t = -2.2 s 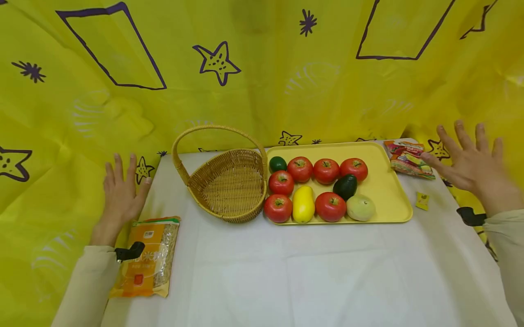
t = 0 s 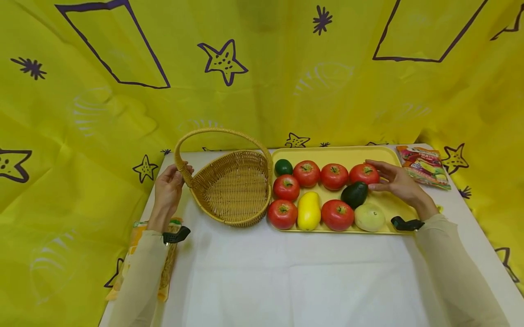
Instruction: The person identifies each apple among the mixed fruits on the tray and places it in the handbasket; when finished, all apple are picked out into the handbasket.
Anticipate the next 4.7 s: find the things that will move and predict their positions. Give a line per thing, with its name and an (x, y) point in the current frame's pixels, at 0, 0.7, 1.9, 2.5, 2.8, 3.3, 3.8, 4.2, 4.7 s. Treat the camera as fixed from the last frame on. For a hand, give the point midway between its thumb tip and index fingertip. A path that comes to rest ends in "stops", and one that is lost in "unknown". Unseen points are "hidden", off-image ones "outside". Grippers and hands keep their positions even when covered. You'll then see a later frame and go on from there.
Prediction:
red apple: (364, 175) (371, 167) (353, 161) (318, 171) (294, 176) (249, 183) (226, 180) (217, 179) (213, 173)
right hand: (373, 173) (382, 165) (364, 157) (328, 168) (301, 174) (254, 182) (232, 177) (222, 177) (219, 171)

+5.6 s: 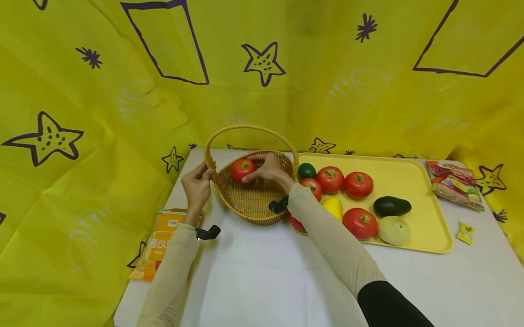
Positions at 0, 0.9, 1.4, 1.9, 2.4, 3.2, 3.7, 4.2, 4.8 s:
right hand: (249, 170) (250, 173) (249, 172) (258, 181) (305, 193) (364, 216) (364, 223) stops

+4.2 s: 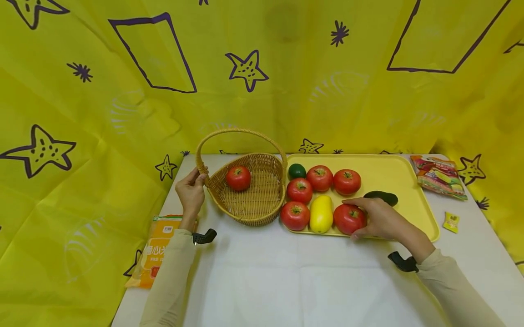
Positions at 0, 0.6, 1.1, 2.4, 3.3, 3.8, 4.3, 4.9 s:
red apple: (350, 219) (349, 214) (338, 198) (282, 190) (249, 177) (247, 173) (249, 169) (253, 169)
right hand: (351, 220) (350, 217) (340, 198) (284, 190) (248, 176) (247, 173) (250, 171) (256, 169)

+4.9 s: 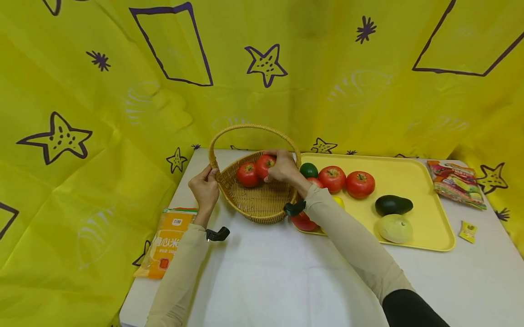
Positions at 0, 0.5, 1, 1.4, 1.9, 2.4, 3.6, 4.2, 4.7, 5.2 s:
right hand: (268, 166) (270, 169) (270, 171) (270, 171) (264, 171) (291, 180) (371, 166) (366, 180) stops

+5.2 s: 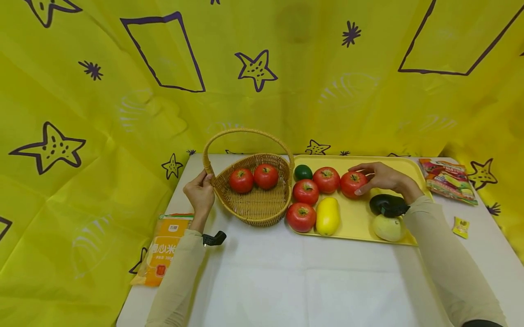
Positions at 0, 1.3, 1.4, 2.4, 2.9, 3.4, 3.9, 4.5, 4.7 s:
red apple: (354, 184) (345, 165) (342, 166) (308, 183) (283, 190) (263, 191) (253, 190) (248, 192) (246, 193)
right hand: (357, 181) (350, 163) (347, 163) (311, 180) (286, 189) (266, 189) (255, 190) (250, 191) (248, 192)

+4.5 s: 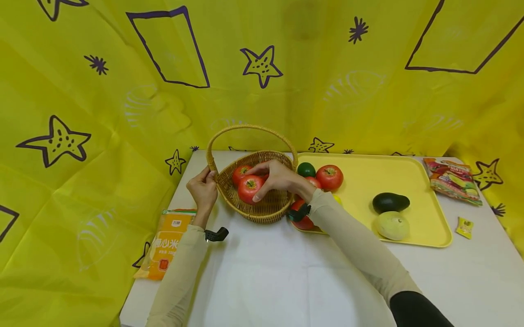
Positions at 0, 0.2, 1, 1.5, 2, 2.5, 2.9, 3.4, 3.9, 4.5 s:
red apple: (251, 189) (249, 190) (246, 193) (246, 197) (248, 201) stops
right hand: (253, 188) (251, 189) (247, 191) (248, 195) (250, 198) (252, 197) (254, 194) (275, 183) (315, 151) (331, 160)

